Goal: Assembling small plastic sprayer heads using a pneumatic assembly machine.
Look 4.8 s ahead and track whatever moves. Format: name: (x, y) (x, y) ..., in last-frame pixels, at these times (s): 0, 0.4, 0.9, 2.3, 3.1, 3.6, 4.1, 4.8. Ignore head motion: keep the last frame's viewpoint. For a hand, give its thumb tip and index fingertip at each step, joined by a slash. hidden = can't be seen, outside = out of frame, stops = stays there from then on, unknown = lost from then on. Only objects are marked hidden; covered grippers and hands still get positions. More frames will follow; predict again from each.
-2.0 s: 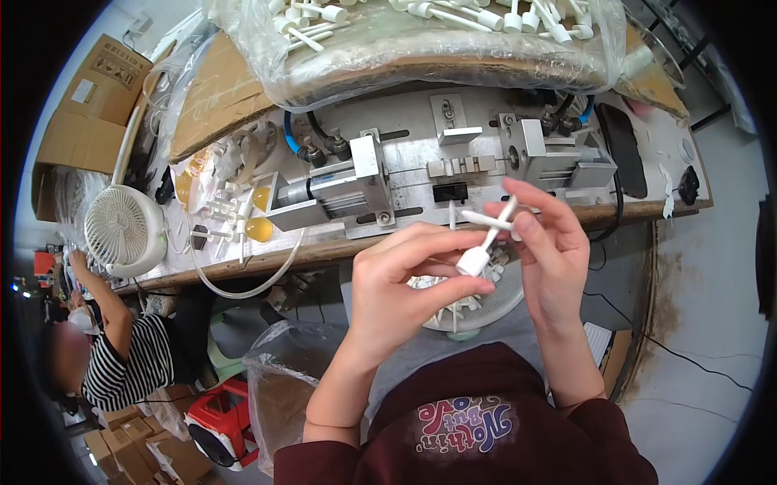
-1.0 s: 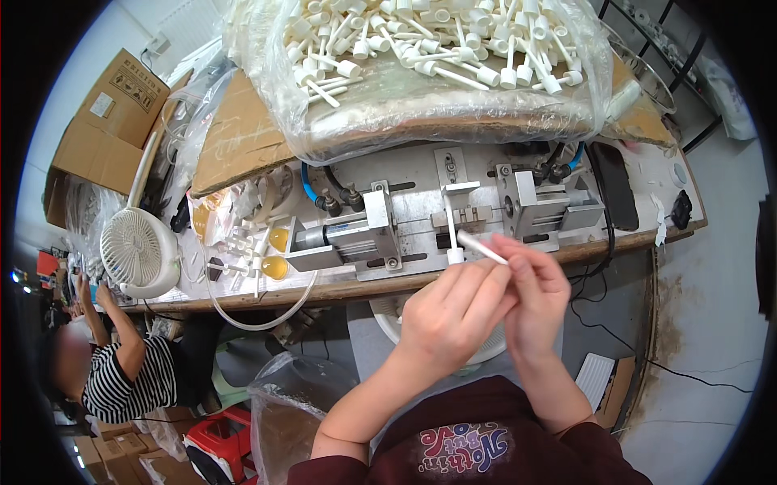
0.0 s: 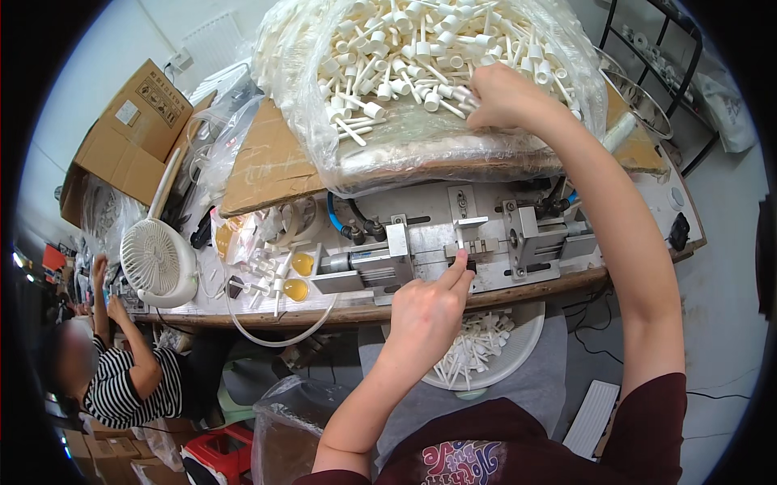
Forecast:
white plastic sprayer head: (461, 246) (466, 267) hidden hidden hidden hidden hidden hidden
white plastic sprayer head: hidden (504, 94) (474, 266) hidden hidden hidden hidden hidden
white plastic sprayer head: hidden hidden (532, 225) (460, 247) hidden hidden hidden hidden
white plastic sprayer head: hidden (521, 62) (538, 211) (542, 268) (428, 295) (428, 301) (466, 255) (461, 244)
white plastic sprayer head: hidden hidden hidden hidden hidden hidden (461, 128) (462, 185)
white plastic sprayer head: hidden hidden hidden hidden hidden (370, 117) (462, 113) (552, 94)
left hand: (462, 298)/(466, 278) (475, 287)/(469, 247) (468, 310)/(476, 278) (466, 297)/(469, 275) (433, 332)/(433, 313) (427, 338)/(430, 322) (469, 298)/(470, 279) (471, 301)/(472, 271)
right hand: (482, 118)/(488, 106) (508, 82)/(507, 88) (523, 225)/(510, 219) (538, 260)/(535, 253) (340, 125)/(352, 95) (380, 130)/(366, 105) (450, 121)/(450, 107) (511, 104)/(505, 82)

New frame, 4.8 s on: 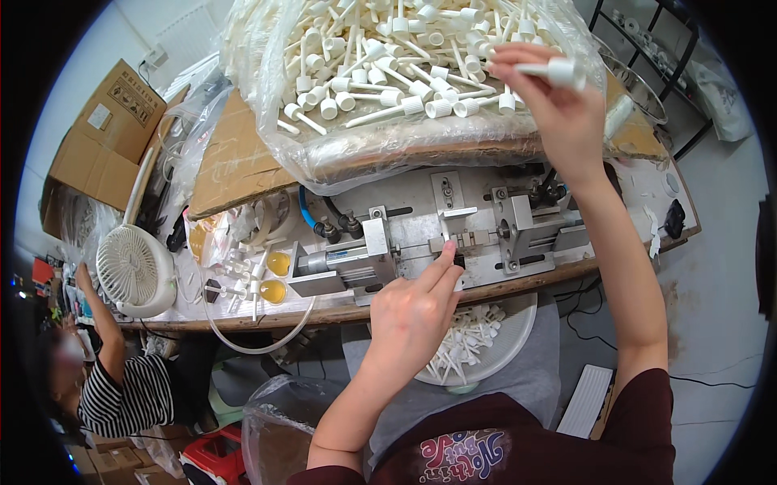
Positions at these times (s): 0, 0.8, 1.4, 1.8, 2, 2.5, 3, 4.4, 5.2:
white plastic sprayer head: (447, 173) (447, 241) hidden hidden hidden hidden hidden hidden hidden
white plastic sprayer head: (549, 72) (529, 234) (451, 267) (448, 241) (447, 240) hidden hidden hidden hidden
white plastic sprayer head: hidden hidden (447, 109) (443, 111) (440, 90) (451, 270) (446, 244) hidden hidden
white plastic sprayer head: hidden hidden hidden (458, 95) (483, 86) (492, 249) (530, 263) (449, 263) hidden
white plastic sprayer head: hidden hidden hidden hidden (462, 77) (499, 228) (536, 260) (486, 265) (446, 243)
left hand: (459, 298)/(460, 266) (455, 297)/(455, 270) (466, 312)/(458, 281) (455, 293)/(458, 271) (455, 295)/(456, 274) (459, 313)/(458, 281) (456, 297)/(455, 273) (413, 184)/(404, 155) (419, 183)/(406, 143)
right hand: (502, 82)/(495, 58) (568, 223)/(575, 198) (495, 156)/(493, 128) (478, 106)/(461, 88) (476, 95)/(471, 77) (500, 254)/(491, 223) (526, 259)/(514, 233) (489, 301)/(491, 279) (457, 296)/(456, 274)

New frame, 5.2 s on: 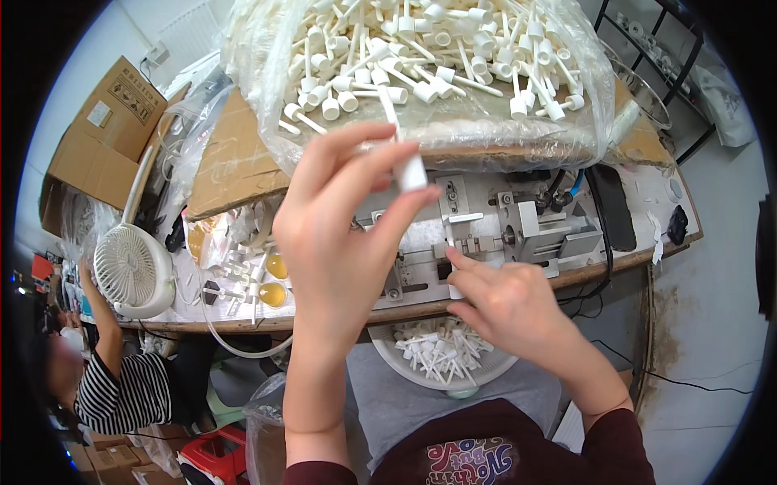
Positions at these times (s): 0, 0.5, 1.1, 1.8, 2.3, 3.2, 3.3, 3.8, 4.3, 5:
white plastic sprayer head: (402, 148) (463, 279) (452, 251) (455, 246) hidden hidden hidden hidden hidden hidden
white plastic sprayer head: hidden hidden (410, 89) (493, 63) (475, 267) (453, 244) (452, 245) hidden hidden hidden
white plastic sprayer head: hidden hidden hidden hidden hidden (505, 287) (500, 296) (453, 288) (454, 247) hidden
white plastic sprayer head: hidden hidden hidden hidden (514, 232) (563, 265) (555, 260) (580, 270) (555, 298) (453, 253)
white plastic sprayer head: hidden hidden hidden hidden (483, 229) (525, 268) (527, 271) (542, 267) (539, 263) (535, 256)
left hand: (427, 188)/(415, 146) (457, 326)/(468, 298) (457, 304)/(463, 281) (473, 302)/(467, 267) (479, 306)/(472, 274) (461, 302)/(462, 278) (460, 303)/(462, 278) (467, 331)/(463, 298) (461, 301)/(463, 275) (457, 308)/(462, 282)
right hand: (462, 302)/(461, 280) (372, 98)/(371, 52) (420, 86)/(430, 74) (491, 28)/(487, 56) (498, 238)/(477, 246) (538, 275)/(519, 261) (543, 274)/(517, 264) (548, 277)/(526, 252) (523, 292)/(525, 273) (533, 282)/(535, 255)

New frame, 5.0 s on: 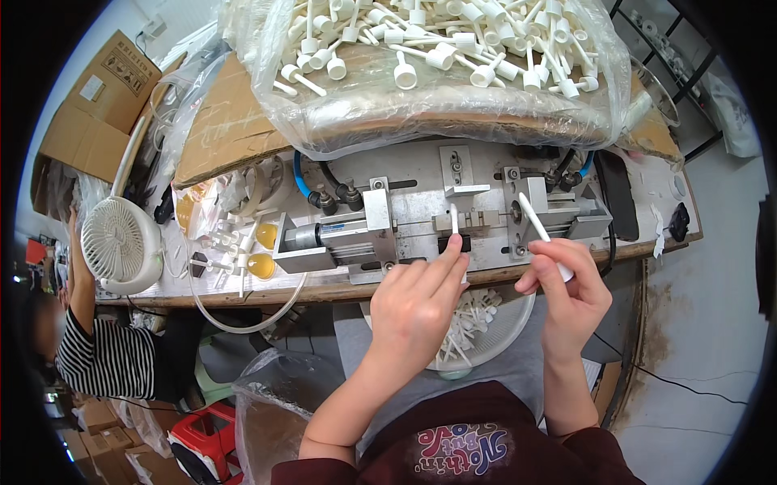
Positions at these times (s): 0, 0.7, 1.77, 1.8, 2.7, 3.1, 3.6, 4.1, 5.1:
white plastic sprayer head: (543, 235) (512, 258) hidden hidden hidden hidden hidden hidden hidden
white plastic sprayer head: hidden hidden (449, 231) (454, 230) (459, 216) hidden hidden hidden hidden
white plastic sprayer head: hidden hidden hidden hidden (494, 19) (476, 256) (459, 247) (454, 225) hidden
white plastic sprayer head: hidden hidden (453, 42) (453, 41) outside (507, 179) (575, 194) (540, 279) (457, 228)
white plastic sprayer head: hidden hidden hidden hidden hidden (520, 223) (569, 209) (525, 270) (563, 251)
left hand: (457, 285)/(463, 258) (457, 252)/(454, 208) (436, 279)/(445, 250) (442, 281)/(451, 254) (466, 282)/(467, 251) (473, 287)/(451, 233) (466, 299)/(464, 266) (461, 283)/(463, 256) (455, 283)/(461, 258)
right hand: (540, 263)/(543, 234) (496, 302)/(514, 273) (450, 73)/(462, 49) (439, 58)/(451, 32) outside/(475, 6) (484, 206)/(472, 218) (539, 203)/(522, 196) (530, 245)/(524, 215) (542, 252)/(538, 233)

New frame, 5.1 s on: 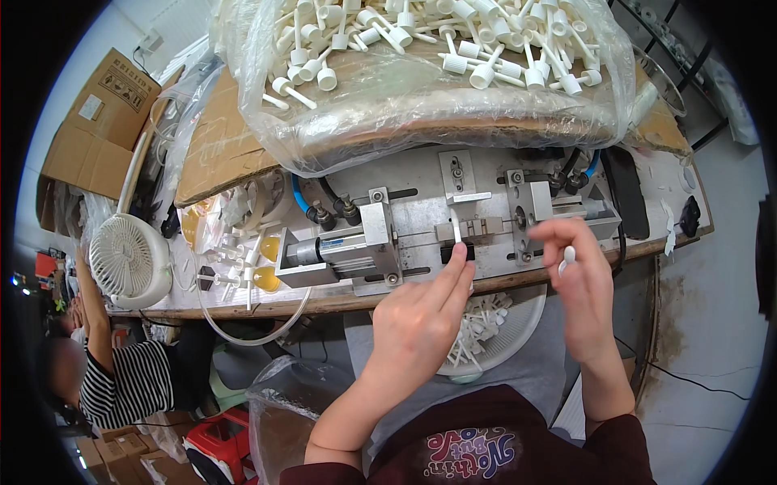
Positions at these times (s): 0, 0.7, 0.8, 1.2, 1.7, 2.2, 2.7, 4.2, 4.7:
white plastic sprayer head: (567, 258) (483, 264) (469, 260) (459, 222) (457, 220) hidden hidden hidden hidden
white plastic sprayer head: hidden hidden hidden hidden (476, 30) (476, 279) (456, 241) hidden hidden
white plastic sprayer head: hidden hidden hidden hidden (516, 57) (503, 326) (562, 288) (455, 233) hidden
white plastic sprayer head: hidden hidden hidden hidden hidden hidden (521, 264) (519, 301) (458, 236)
white plastic sprayer head: hidden hidden hidden hidden (499, 31) (530, 331) (573, 318) (570, 277) (570, 265)
left hand: (458, 293)/(463, 267) (473, 317)/(482, 286) (462, 314)/(468, 281) (459, 288)/(463, 266) (462, 288)/(465, 265) (476, 319)/(451, 259) (462, 295)/(466, 270) (471, 301)/(476, 270) (457, 294)/(465, 271)
right hand: (544, 261)/(540, 240) (491, 229)/(478, 226) (497, 167)/(495, 146) (500, 69)/(477, 49) (473, 57)/(466, 34) (485, 306)/(467, 271) (525, 275)/(531, 256) (519, 283)/(528, 284) (618, 251)/(534, 246)

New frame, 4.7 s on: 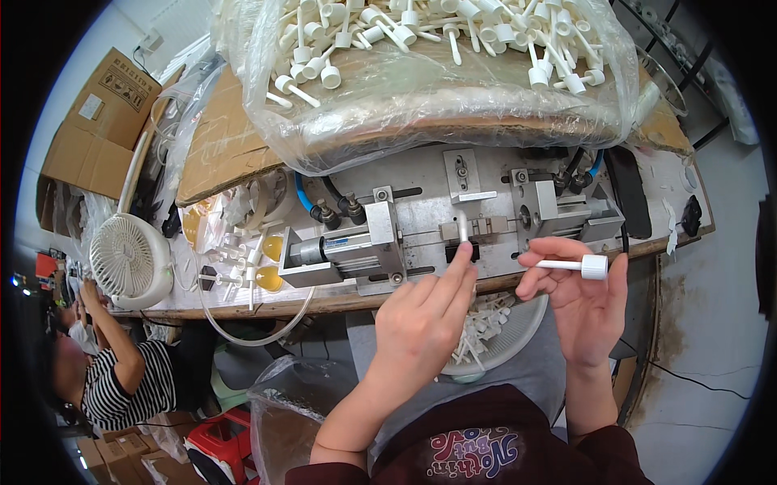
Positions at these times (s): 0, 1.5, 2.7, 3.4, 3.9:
white plastic sprayer head: (575, 266) (462, 247) hidden hidden hidden
left hand: (462, 294)/(470, 271) (507, 370)/(526, 333) (468, 359)/(473, 326) (434, 366)/(451, 351) unknown
right hand: (623, 251)/(539, 246) (460, 279)/(477, 255) (462, 69)/(439, 55) (502, 52)/(492, 45) (478, 69)/(471, 64)

